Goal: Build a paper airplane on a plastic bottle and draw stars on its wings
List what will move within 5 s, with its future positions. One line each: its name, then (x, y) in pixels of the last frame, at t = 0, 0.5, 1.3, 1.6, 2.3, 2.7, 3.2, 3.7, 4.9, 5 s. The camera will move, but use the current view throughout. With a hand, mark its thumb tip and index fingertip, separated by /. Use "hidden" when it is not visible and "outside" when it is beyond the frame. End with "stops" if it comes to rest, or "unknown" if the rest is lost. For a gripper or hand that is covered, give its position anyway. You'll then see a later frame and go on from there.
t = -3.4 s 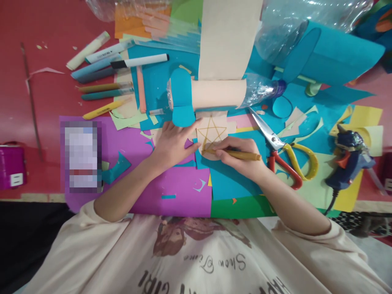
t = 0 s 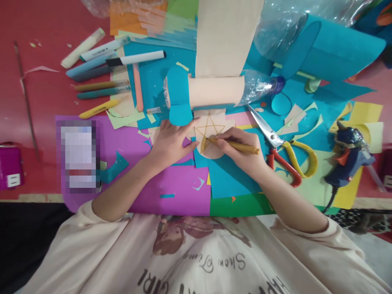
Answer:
gold marker pen: (234, 145) (238, 146) (235, 148) (235, 146) (237, 146) (237, 147) (246, 141) (243, 119) (238, 122) (238, 124)
right hand: (215, 142)/(216, 145) (218, 141)/(218, 147) (216, 145)/(218, 151) (215, 142)/(218, 146) (216, 142)/(220, 148) (219, 144)/(221, 149) (223, 135)/(227, 141) (227, 119)/(224, 118) (224, 124)/(222, 122) (224, 125)/(221, 124)

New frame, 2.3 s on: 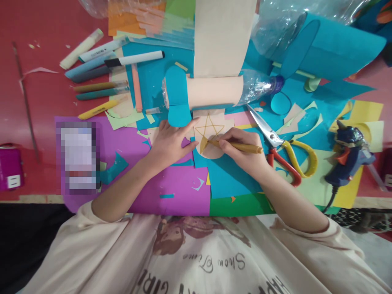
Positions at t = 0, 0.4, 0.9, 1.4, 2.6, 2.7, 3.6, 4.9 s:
gold marker pen: (236, 146) (237, 147) (245, 141) (242, 119) (237, 122) stops
right hand: (216, 142)/(219, 148) (218, 144)/(221, 149) (222, 135)/(226, 141) (225, 119)/(223, 118) (223, 124)/(221, 122) (223, 125)/(220, 123) stops

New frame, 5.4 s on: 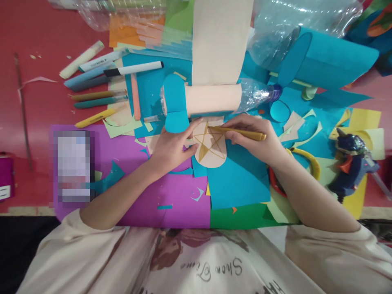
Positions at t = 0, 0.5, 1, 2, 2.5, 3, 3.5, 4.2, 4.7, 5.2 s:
gold marker pen: (237, 133) (237, 135) (237, 136) (238, 133) (239, 133) (240, 135) (241, 134) (253, 129) (243, 136) (236, 142)
right hand: (224, 135)/(221, 133) (224, 137)/(219, 135) (224, 138)/(219, 136) (225, 134)/(221, 133) (226, 135)/(222, 134) (226, 136)/(223, 135) (225, 136)/(224, 136) (232, 127)/(234, 131) (227, 134)/(227, 136) (221, 141)/(218, 141)

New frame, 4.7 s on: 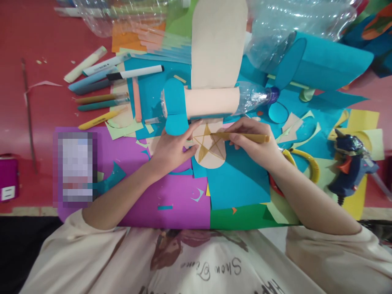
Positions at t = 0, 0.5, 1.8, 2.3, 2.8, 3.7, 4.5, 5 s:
gold marker pen: (241, 137) (234, 143) (234, 142) (235, 144) (235, 142) (237, 140) (239, 139) (236, 143)
right hand: (226, 135)/(226, 137) (220, 142)/(218, 142) (219, 141)/(217, 141) (219, 144)/(218, 146) (220, 142)/(217, 142) (221, 140)/(220, 140) (224, 139)/(223, 140) (222, 143)/(221, 145)

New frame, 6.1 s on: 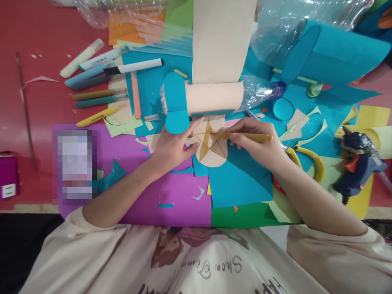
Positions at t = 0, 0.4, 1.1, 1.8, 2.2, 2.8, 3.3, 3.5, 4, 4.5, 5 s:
gold marker pen: (243, 136) (240, 140) (243, 137) (240, 144) (247, 136) (242, 140) (239, 147) (239, 147) (244, 138) (241, 145) (246, 138)
right hand: (226, 135)/(226, 138) (224, 139)/(224, 142) (227, 135)/(227, 137) (225, 144)/(226, 149) (228, 134)/(222, 133) (225, 139)/(221, 140) (223, 147)/(221, 149) (221, 148)/(220, 149) (226, 137)/(224, 138) (224, 145)/(224, 150) (228, 136)/(227, 140)

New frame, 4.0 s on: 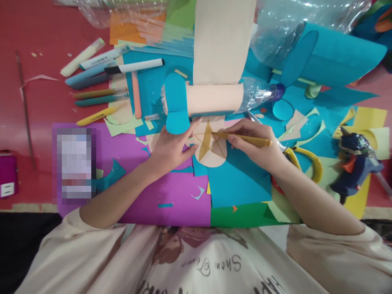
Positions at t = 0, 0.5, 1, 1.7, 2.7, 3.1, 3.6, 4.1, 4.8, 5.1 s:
gold marker pen: (243, 138) (240, 145) (245, 138) (241, 145) (244, 138) (242, 144) (245, 138) (243, 143) (245, 141) (246, 141)
right hand: (225, 137)/(224, 138) (224, 145)/(224, 149) (227, 136)/(227, 140) (225, 145)/(225, 150) (229, 136)/(228, 141) (225, 143)/(227, 149) (229, 136)/(231, 142) (227, 143)/(228, 150) (229, 140)/(232, 146) (230, 139)/(233, 146)

